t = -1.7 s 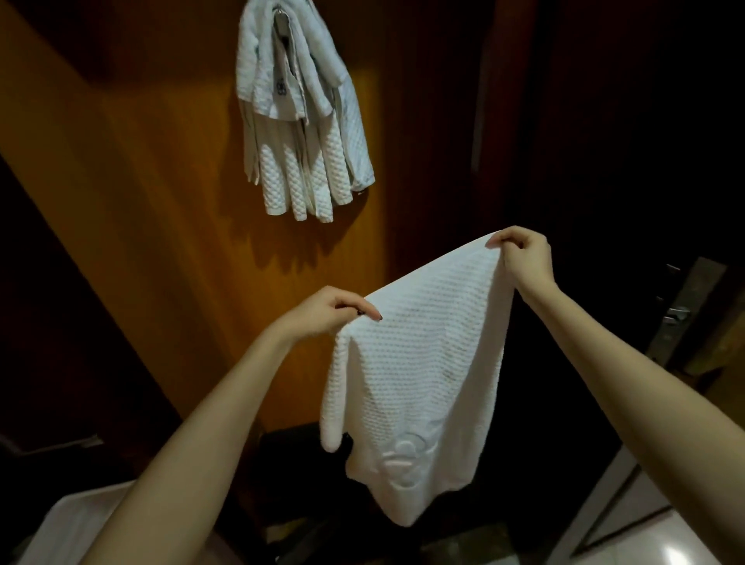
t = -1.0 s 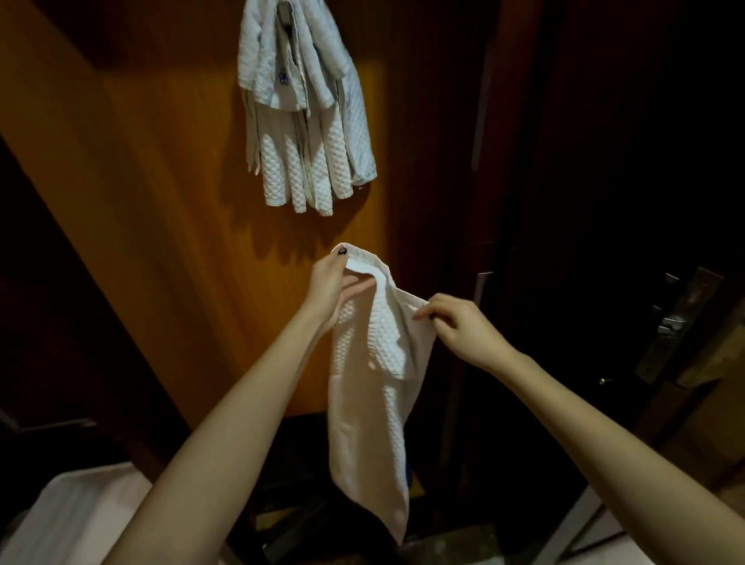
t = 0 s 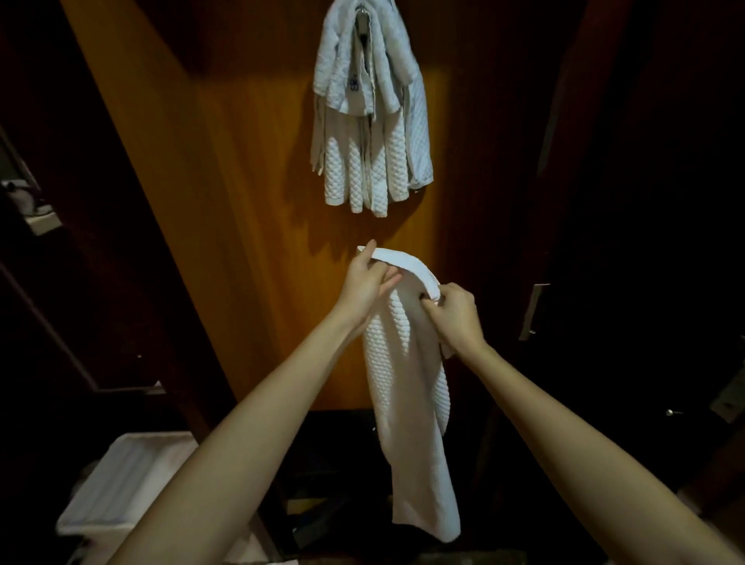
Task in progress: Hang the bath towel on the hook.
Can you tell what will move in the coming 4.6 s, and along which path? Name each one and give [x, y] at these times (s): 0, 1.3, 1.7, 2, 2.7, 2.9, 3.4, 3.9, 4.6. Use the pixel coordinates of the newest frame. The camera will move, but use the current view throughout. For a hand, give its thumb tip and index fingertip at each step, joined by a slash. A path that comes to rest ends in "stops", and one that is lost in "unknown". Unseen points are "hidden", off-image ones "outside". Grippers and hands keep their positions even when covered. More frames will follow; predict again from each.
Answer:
white waffle-textured bath towel: [407, 390] [414, 393] [415, 391] [438, 398] [432, 383] [440, 386] [447, 390] [455, 370] [448, 382]
left hand: [386, 262]/[371, 243] [370, 275]/[360, 280] [350, 275]/[343, 269] [346, 286]/[338, 282] [414, 258]/[419, 229] [461, 260]/[458, 253] [487, 258]/[467, 263] [406, 264]/[402, 265] [415, 257]/[429, 247]
right hand: [426, 299]/[429, 310] [484, 309]/[486, 313] [487, 284]/[494, 290] [482, 283]/[494, 286] [473, 240]/[470, 239] [453, 235]/[476, 219] [495, 243]/[494, 247] [511, 243]/[514, 251] [493, 255]/[484, 245]

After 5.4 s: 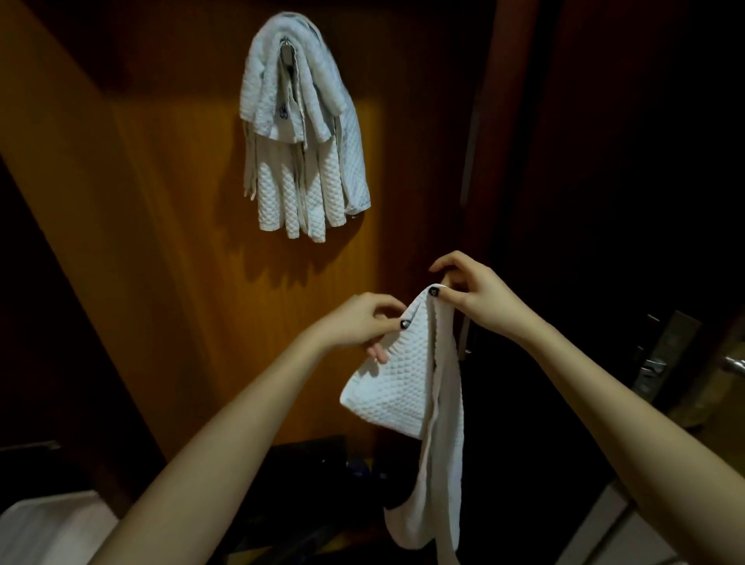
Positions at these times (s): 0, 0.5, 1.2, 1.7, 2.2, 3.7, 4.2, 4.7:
white waffle-textured bath towel: [425, 408] [419, 416] [392, 427] [404, 416] [438, 424] [429, 413] [390, 408] [421, 426]
left hand: [407, 323]/[409, 318] [416, 325]/[409, 329] [383, 285]/[368, 272] [393, 305]/[370, 312] [404, 321]/[411, 304] [406, 304]/[426, 311] [365, 317]/[393, 330] [384, 309]/[392, 319]
right hand: [432, 288]/[429, 273] [427, 289]/[425, 272] [418, 294]/[421, 296] [430, 283]/[424, 288] [453, 288]/[442, 287] [464, 284]/[452, 280] [468, 309]/[443, 313] [449, 318]/[426, 320]

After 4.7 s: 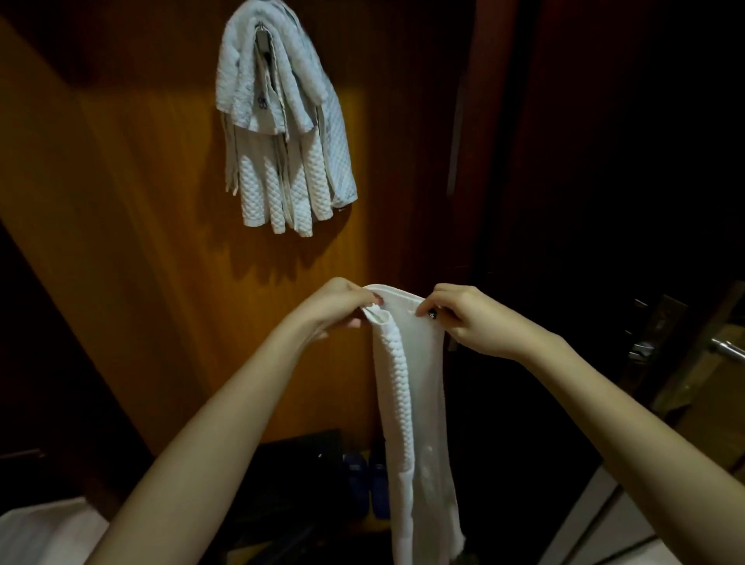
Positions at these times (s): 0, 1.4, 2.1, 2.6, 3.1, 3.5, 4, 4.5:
white waffle-textured bath towel: [414, 419] [439, 415] [432, 348] [435, 355] [444, 325] [416, 300] [377, 215] [353, 224]
left hand: [374, 303]/[382, 313] [426, 280]/[429, 256] [448, 229]/[423, 164] [423, 299]/[430, 261] [438, 215]/[446, 164] [386, 168]/[389, 114] [349, 119]/[334, 71] [265, 82]/[250, 38]
right hand: [439, 310]/[417, 313] [455, 268]/[460, 253] [481, 177]/[494, 157] [443, 175]/[453, 153] [468, 232]/[469, 197] [423, 257]/[463, 201] [362, 278]/[360, 246] [381, 250]/[352, 198]

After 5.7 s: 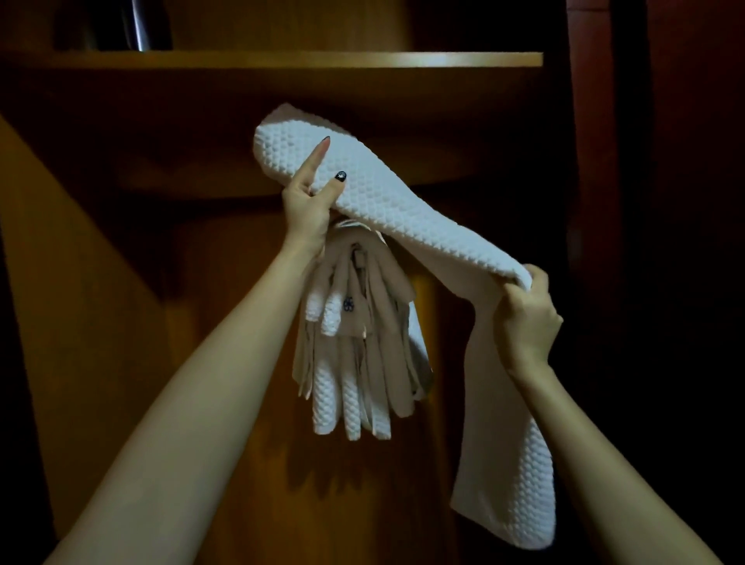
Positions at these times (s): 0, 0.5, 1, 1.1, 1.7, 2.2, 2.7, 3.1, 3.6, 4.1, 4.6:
white waffle-textured bath towel: [477, 268] [410, 237] [356, 212] [361, 213] [353, 223] [364, 219] [355, 221] [354, 227] [356, 226] [354, 225] [359, 228]

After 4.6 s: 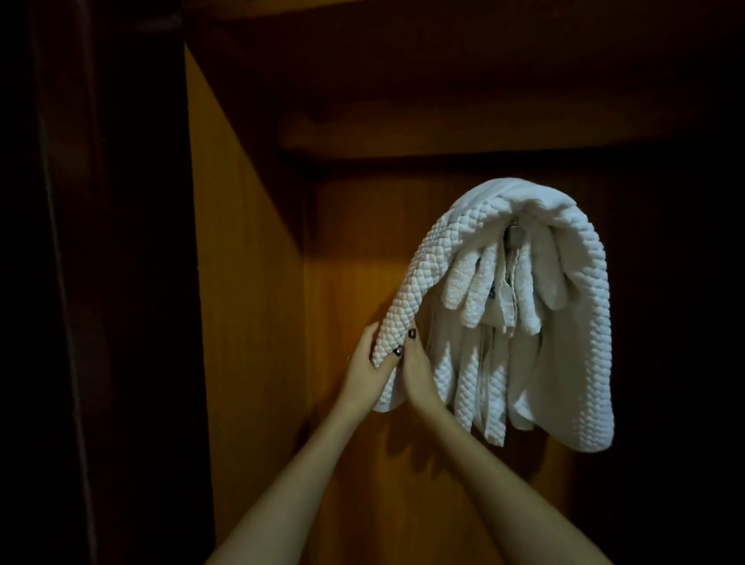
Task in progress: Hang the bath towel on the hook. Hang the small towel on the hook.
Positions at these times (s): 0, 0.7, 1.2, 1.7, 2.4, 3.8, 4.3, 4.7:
white waffle-textured bath towel: [514, 199] [529, 197] [525, 176] [528, 193] [532, 203] [581, 219] [558, 219] outside
left hand: [397, 350]/[392, 325] [491, 224]/[481, 189] [479, 177]/[478, 173] [482, 223]/[476, 198] [459, 367]/[455, 364] [483, 405]/[475, 375] [434, 452]/[461, 423] outside
right hand: [403, 333]/[396, 318] [607, 262]/[661, 208] [551, 201]/[554, 165] [547, 233]/[540, 211] [563, 393]/[588, 334] [574, 442]/[587, 387] [544, 490]/[531, 433] outside

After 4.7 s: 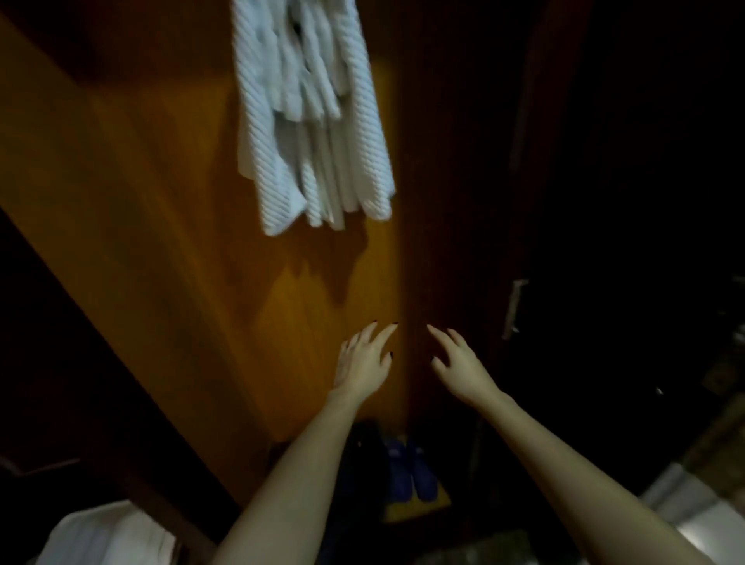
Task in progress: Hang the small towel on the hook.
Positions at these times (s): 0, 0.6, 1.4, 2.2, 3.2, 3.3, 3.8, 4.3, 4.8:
small smooth white towel: hidden outside outside outside outside outside [637, 497] [669, 512] [660, 527]
left hand: [388, 350]/[393, 319] outside outside outside [548, 433]/[569, 435] [582, 417]/[601, 417] [581, 336]/[567, 334] [565, 357]/[567, 323] [519, 354]/[555, 347]
right hand: [431, 357]/[430, 322] outside outside outside [718, 492]/[721, 488] [683, 439]/[677, 425] [595, 380]/[591, 379] [556, 364]/[559, 366] [582, 396]/[577, 368]

